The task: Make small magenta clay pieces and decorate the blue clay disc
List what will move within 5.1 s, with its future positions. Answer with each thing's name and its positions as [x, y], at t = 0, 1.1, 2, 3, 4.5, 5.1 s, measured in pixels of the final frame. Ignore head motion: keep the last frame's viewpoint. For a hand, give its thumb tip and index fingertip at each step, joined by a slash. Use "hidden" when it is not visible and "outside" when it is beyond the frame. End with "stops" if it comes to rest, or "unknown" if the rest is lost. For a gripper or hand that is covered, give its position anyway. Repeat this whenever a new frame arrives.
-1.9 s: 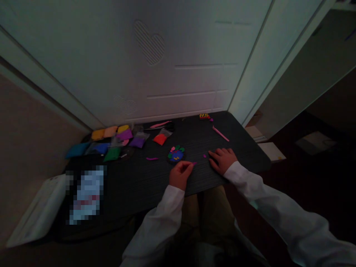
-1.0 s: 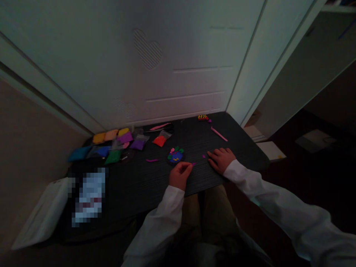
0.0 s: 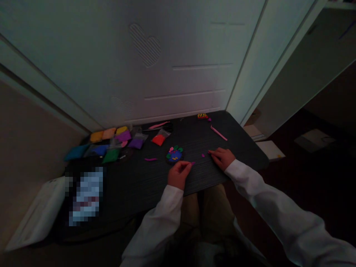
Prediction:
right hand: [213, 156]/[209, 152] [215, 157]/[210, 153] [214, 158]/[210, 154] [208, 160]/[205, 157] [201, 163]/[199, 162] [199, 167]/[197, 166]

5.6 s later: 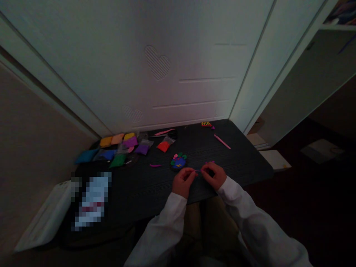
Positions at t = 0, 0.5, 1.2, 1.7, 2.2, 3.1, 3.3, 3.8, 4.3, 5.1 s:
small magenta clay bit: [201, 171] [205, 169] [207, 164] hidden hidden hidden hidden hidden hidden hidden
right hand: [204, 173]/[202, 172] [206, 170]/[205, 169] [209, 167]/[207, 167] [206, 168]/[206, 166] [207, 167]/[205, 160] [225, 157]/[224, 154] [225, 157]/[224, 155] [224, 158]/[224, 158] [225, 155]/[222, 154] [220, 157]/[221, 161]

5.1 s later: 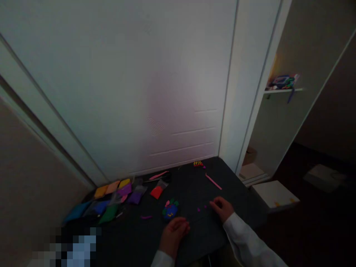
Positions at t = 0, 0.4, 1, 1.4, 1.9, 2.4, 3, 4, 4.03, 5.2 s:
small magenta clay bit: hidden hidden hidden [213, 201] hidden hidden hidden hidden hidden [204, 218]
right hand: [212, 201]/[214, 204] [215, 200]/[216, 201] [215, 199]/[216, 198] [213, 202]/[214, 201] [203, 222]/[207, 220] [210, 226]/[207, 215] [207, 233]/[204, 217] [206, 237]/[202, 220] [206, 237]/[202, 220] [212, 225]/[206, 216]

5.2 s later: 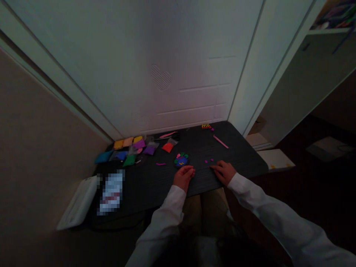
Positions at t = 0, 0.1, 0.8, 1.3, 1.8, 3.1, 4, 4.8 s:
right hand: [216, 171]/[211, 166] [217, 172]/[211, 166] [214, 177]/[208, 167] [213, 177]/[208, 167] [213, 178]/[208, 168] [214, 178]/[209, 167] [215, 174]/[210, 164] [215, 174]/[209, 166]

